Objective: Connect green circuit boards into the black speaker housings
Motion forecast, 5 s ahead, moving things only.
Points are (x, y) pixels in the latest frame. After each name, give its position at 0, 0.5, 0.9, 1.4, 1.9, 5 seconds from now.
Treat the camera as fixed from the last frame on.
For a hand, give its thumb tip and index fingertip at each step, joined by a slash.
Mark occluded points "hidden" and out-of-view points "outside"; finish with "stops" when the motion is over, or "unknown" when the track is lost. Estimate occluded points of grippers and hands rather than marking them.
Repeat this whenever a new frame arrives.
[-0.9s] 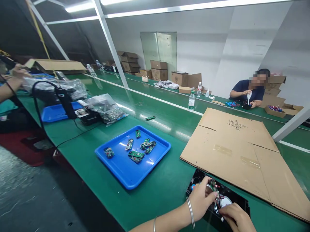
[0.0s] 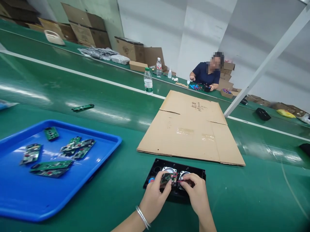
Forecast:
left hand: (171, 180)/(173, 177) (172, 179)/(174, 174) (172, 181)/(176, 179) (171, 184)/(178, 181) (173, 180)/(178, 177) (170, 138)/(171, 137)
right hand: (182, 182)/(180, 183) (183, 177)/(176, 182) (179, 183)/(175, 188) (181, 183)/(175, 182) (182, 184)/(182, 169) unknown

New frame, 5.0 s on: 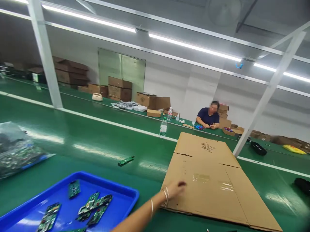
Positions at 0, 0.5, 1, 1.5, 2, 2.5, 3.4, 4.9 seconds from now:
green circuit board: (126, 160) (134, 160) (163, 225) outside outside outside outside outside
left hand: (187, 189)/(188, 187) (141, 159)/(140, 156) outside/(164, 222) outside outside outside outside outside

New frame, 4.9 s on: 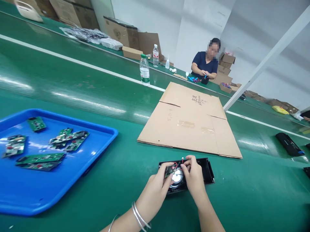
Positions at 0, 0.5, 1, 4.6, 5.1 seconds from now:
green circuit board: (170, 171) (174, 172) (177, 173) (278, 171) (278, 171)
left hand: (172, 173)/(177, 166) (176, 177)/(180, 171) (178, 177)/(182, 172) (165, 151)/(171, 149) unknown
right hand: (185, 164)/(185, 160) (185, 177)/(182, 181) (184, 177)/(181, 182) (181, 167)/(175, 158) unknown

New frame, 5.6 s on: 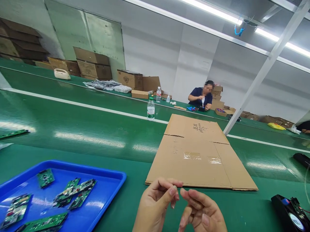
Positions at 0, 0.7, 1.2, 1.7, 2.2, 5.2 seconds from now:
left hand: (179, 186)/(172, 193) (179, 186)/(177, 183) (186, 189)/(191, 184) (182, 190)/(185, 193) (184, 187)/(185, 190) unknown
right hand: (205, 216)/(193, 191) (209, 209)/(197, 188) (209, 210)/(203, 191) (194, 216)/(194, 187) (192, 217)/(199, 180) (193, 204)/(195, 205)

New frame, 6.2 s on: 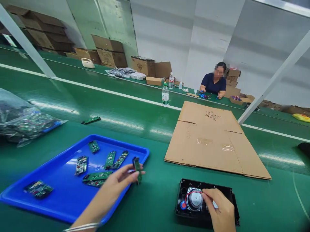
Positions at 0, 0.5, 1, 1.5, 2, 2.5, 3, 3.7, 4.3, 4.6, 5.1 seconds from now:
green circuit board: (138, 170) (168, 191) (174, 190) (175, 203) (179, 210) (189, 204) (197, 199) (197, 198) (198, 204) (198, 205) (194, 204)
left hand: (143, 172)/(141, 167) (175, 195)/(174, 189) (172, 195)/(178, 185) (177, 209)/(182, 196) (173, 213)/(183, 198) unknown
right hand: (203, 196)/(200, 196) (185, 189)/(183, 190) (180, 194)/(176, 204) (180, 200)/(179, 220) (186, 201)/(186, 213) (213, 226)/(209, 217) (204, 201)/(203, 200) (203, 206)/(198, 210) (201, 207)/(199, 203) (200, 208)/(197, 207) (208, 195)/(202, 193)

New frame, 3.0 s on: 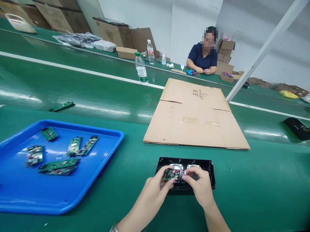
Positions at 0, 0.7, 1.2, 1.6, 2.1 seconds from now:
left hand: (176, 177)/(178, 170) (176, 179)/(178, 180) (176, 181)/(186, 177) (177, 183)/(187, 176) (173, 184)/(177, 179)
right hand: (183, 175)/(182, 174) (182, 179)/(177, 183) (180, 180)/(178, 177) (179, 181)/(176, 180) (189, 169)/(184, 168)

